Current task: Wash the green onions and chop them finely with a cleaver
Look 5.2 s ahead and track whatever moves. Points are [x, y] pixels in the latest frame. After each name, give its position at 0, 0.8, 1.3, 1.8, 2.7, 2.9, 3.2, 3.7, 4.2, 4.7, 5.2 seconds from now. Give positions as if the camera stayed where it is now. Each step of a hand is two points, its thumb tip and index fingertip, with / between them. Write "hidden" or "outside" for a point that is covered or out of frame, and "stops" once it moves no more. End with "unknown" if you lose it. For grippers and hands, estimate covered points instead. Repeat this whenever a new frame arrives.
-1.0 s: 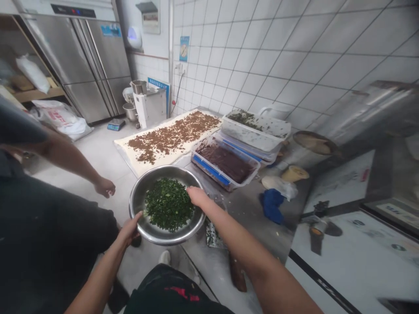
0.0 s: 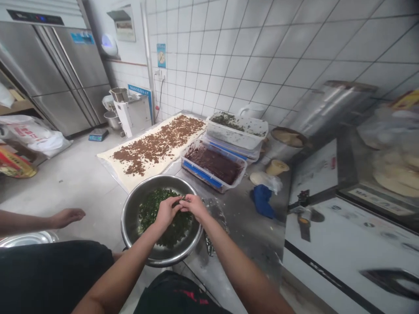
left hand: [182, 206]/[184, 198] [187, 214]/[185, 211] [185, 223]/[183, 220] [184, 223]/[179, 215] unknown
right hand: [180, 202]/[182, 203] [188, 210]/[184, 209] [187, 220]/[183, 220] [187, 225]/[181, 220] [188, 215]/[184, 215] [187, 212]/[183, 213] [187, 214]/[182, 214] [186, 216]/[181, 215] [187, 216]/[183, 205] [181, 212]/[181, 210] [182, 210]/[178, 205]

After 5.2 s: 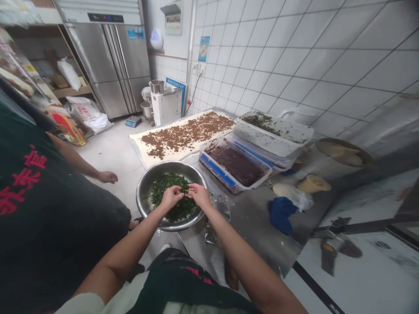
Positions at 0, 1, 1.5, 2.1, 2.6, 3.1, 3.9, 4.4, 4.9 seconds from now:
cleaver with wooden handle: [218, 219] [218, 219] [218, 219] [233, 225] [214, 190] [199, 194] [175, 190] [205, 183] [250, 241]
left hand: [183, 195]/[182, 191] [178, 192]/[177, 192] [173, 196]/[173, 187] [231, 236]/[239, 222] [237, 254]/[238, 218] [164, 169]/[169, 173] [207, 181]/[211, 175] [165, 179]/[167, 181] [185, 189]/[186, 190]
right hand: [190, 192]/[187, 186] [182, 195]/[184, 186] [225, 224]/[226, 218] [248, 270]/[248, 259] [221, 237]/[224, 227] [216, 233]/[213, 225] [212, 189]/[207, 187] [251, 199]/[236, 189] [260, 283]/[267, 280]

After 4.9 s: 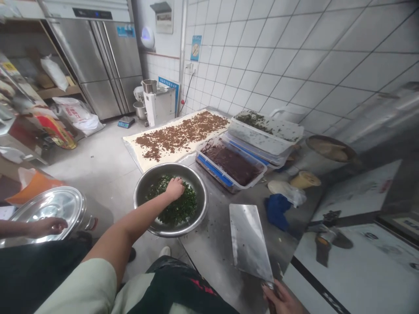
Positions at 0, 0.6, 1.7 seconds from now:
cleaver with wooden handle: [250, 241] [247, 235] [243, 218]
left hand: [184, 192]/[184, 193] [177, 189]/[179, 188] [174, 177]/[174, 179]
right hand: [264, 283]/[269, 280] [251, 271]/[257, 273] [187, 187]/[184, 188]

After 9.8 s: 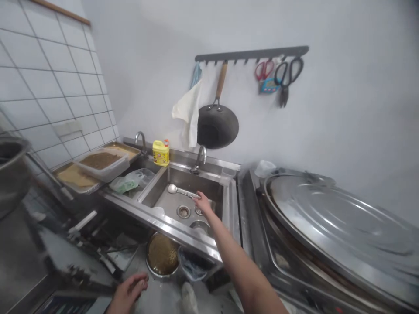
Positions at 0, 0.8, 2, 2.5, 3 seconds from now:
left hand: [144, 280]/[147, 277] [203, 178]/[205, 181] unknown
right hand: [194, 198]/[195, 191] [205, 181]/[202, 182] unknown

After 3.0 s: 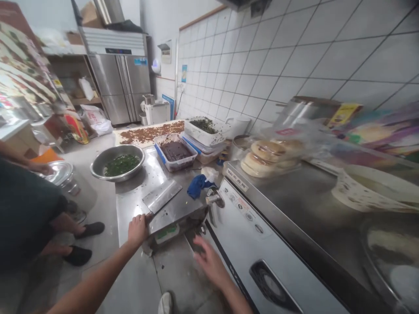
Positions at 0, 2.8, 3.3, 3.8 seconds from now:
cleaver with wooden handle: [162, 195] [156, 183] [183, 179] [182, 178]
blue cleaning cloth: [198, 186] [146, 178] [139, 184] [136, 187]
left hand: [145, 226]/[146, 217] [131, 209]/[134, 204] [164, 192]/[163, 188] [111, 169]/[114, 176]
right hand: [196, 248]/[196, 238] [144, 194]/[143, 190] [134, 193]/[135, 184] [140, 179]/[140, 175]

